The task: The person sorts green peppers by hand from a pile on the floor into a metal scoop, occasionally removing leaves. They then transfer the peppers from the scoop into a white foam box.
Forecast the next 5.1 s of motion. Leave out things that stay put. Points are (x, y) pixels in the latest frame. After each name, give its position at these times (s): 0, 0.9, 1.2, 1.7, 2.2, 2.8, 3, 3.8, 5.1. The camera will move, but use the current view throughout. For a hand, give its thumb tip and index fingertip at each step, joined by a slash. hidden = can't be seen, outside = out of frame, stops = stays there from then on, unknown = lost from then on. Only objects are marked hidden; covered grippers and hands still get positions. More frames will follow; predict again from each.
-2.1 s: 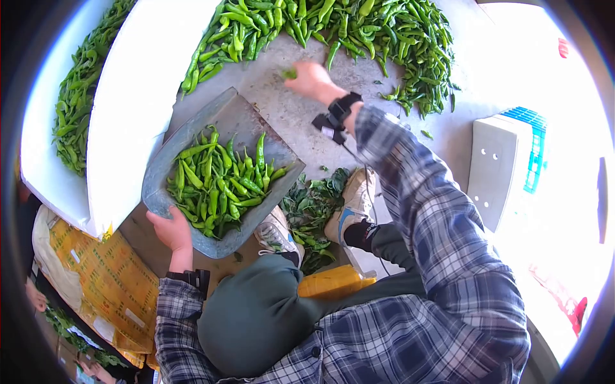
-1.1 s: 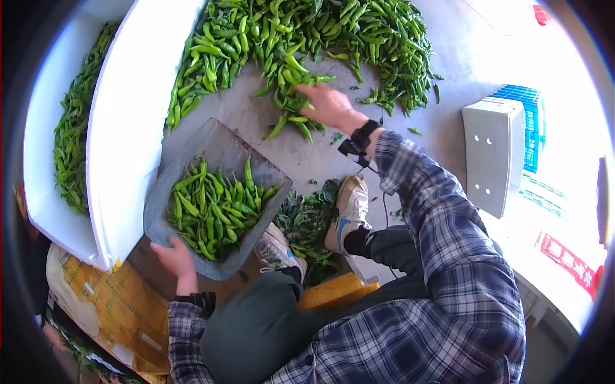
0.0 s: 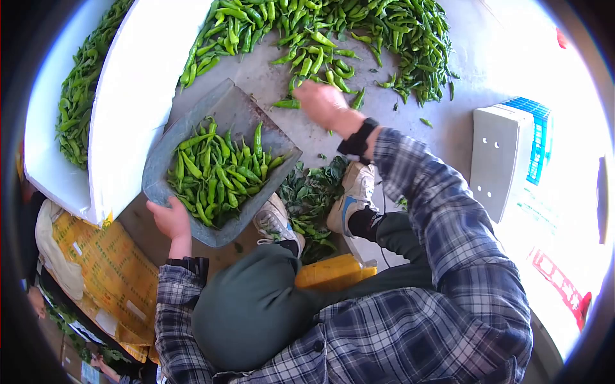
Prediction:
right hand: (307, 103)/(302, 99) (279, 125)/(285, 114) (288, 107)/(287, 104) (326, 119)/(329, 106) (276, 115)/(276, 106) (281, 124)/(278, 111) (333, 83)/(341, 71) (297, 91)/(301, 89) (299, 67)/(290, 59)

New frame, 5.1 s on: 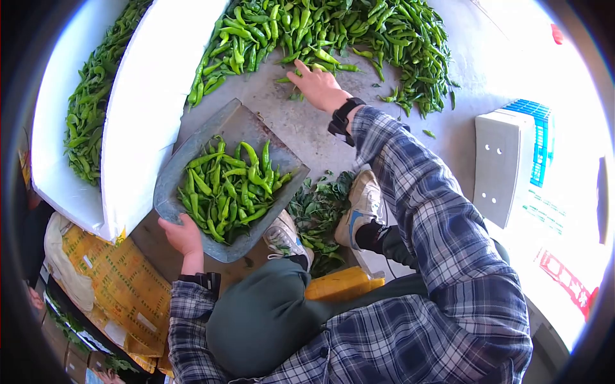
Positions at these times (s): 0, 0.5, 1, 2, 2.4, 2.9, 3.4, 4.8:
green pepper: (299, 81) (292, 120) hidden hidden hidden hidden hidden hidden
plump green pepper: (325, 57) (325, 57) (322, 53) (311, 95) hidden hidden hidden hidden
small green pepper: hidden hidden (275, 98) (275, 98) (265, 85) hidden hidden hidden
green pepper: hidden hidden hidden (306, 66) (306, 66) (304, 64) (304, 136) hidden
right hand: (304, 86)/(295, 78) (295, 129)/(291, 115) (322, 70)/(321, 58) (318, 110)/(319, 102) (266, 92)/(273, 82) (297, 69)/(306, 66) (302, 138)/(298, 127) (340, 72)/(343, 63)

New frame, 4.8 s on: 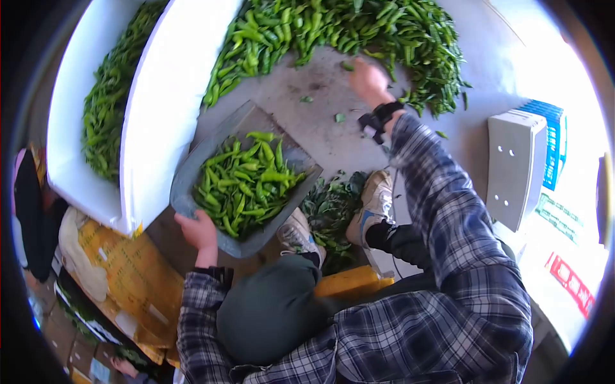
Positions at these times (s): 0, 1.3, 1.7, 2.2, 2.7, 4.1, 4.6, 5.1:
gray metal scoop: (243, 179) (236, 183) (236, 185) (239, 184) (262, 163) hidden hidden hidden
left hand: (197, 210)/(180, 211) (197, 209)/(181, 211) (198, 209)/(181, 212) (209, 224)/(208, 217) (210, 218)/(200, 193) unknown
right hand: (352, 74)/(354, 64) (264, 191)/(250, 175) (265, 221)/(252, 209) (385, 142)/(387, 137) (490, 116)/(496, 128) unknown

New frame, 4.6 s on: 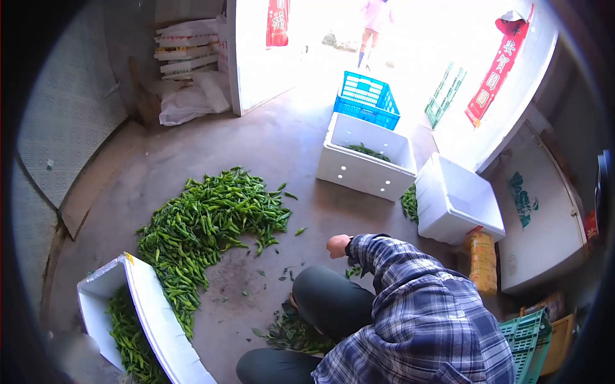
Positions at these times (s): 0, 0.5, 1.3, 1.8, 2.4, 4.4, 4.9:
gray metal scoop: hidden (95, 365) (221, 316) (231, 342) (230, 338) (236, 332) (236, 332)

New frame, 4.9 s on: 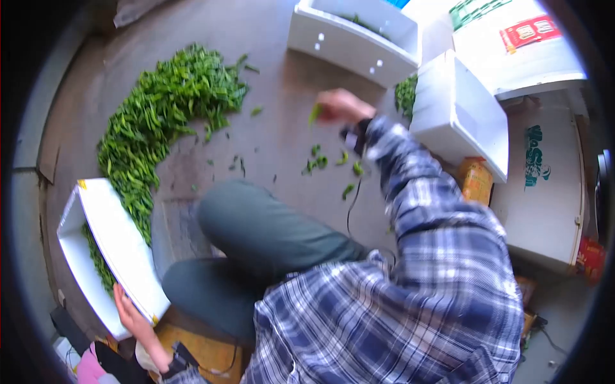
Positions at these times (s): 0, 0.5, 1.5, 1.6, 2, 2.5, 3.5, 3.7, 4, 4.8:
handful of green peppers with leaves: hidden hidden (215, 104) (212, 107) (184, 157) (144, 177) stops
light green pepper: hidden hidden hidden hidden (202, 167) (194, 183) (149, 237) stops
thin dark green pepper: hidden hidden hidden hidden (192, 175) (192, 175) (192, 175) (186, 176) (180, 250) (180, 250)
left hand: (122, 300)/(116, 287) (180, 296)/(175, 291) (181, 281)/(181, 279) (180, 281)/(179, 279) (178, 279)/(178, 277) stops
right hand: (318, 107)/(317, 110) (312, 125)/(310, 127) (208, 99)/(218, 81) (205, 106)/(212, 88) (201, 142)/(201, 135) (206, 182)/(211, 179) (191, 195)/(189, 191) (194, 178)/(191, 180) (188, 204)/(186, 201) (205, 170)/(203, 168)

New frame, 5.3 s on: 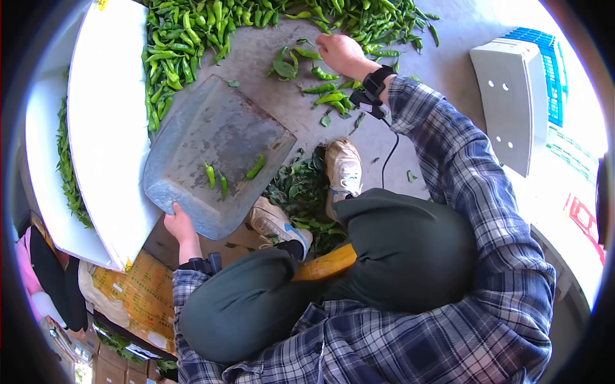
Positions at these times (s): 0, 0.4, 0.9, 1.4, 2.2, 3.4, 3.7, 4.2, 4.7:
gray metal scoop: (217, 157) (217, 157) (217, 157) (217, 157) (218, 158) (217, 158) (216, 159) (191, 172) (191, 172)
leafy pepper sprig: (284, 64) (276, 64) (280, 70) (281, 67) (272, 80) hidden hidden hidden hidden
green peppers joined by a stem: hidden hidden hidden hidden hidden (322, 81) (291, 96) (233, 148) (236, 141)
left hand: (175, 202)/(177, 199) (175, 203)/(175, 200) (174, 203)/(174, 202) (174, 202)/(174, 201) (175, 202)/(174, 200) (175, 202)/(174, 200) (174, 202)/(167, 200) (234, 193)/(235, 185) (230, 183)/(236, 176)
right hand: (317, 50)/(315, 42) (287, 73)/(288, 71) (297, 74)/(280, 67) (293, 71)/(289, 70) (282, 85)/(268, 74) (329, 92)/(327, 87) (291, 103)/(292, 106) (231, 160)/(232, 160) (233, 152)/(233, 152)

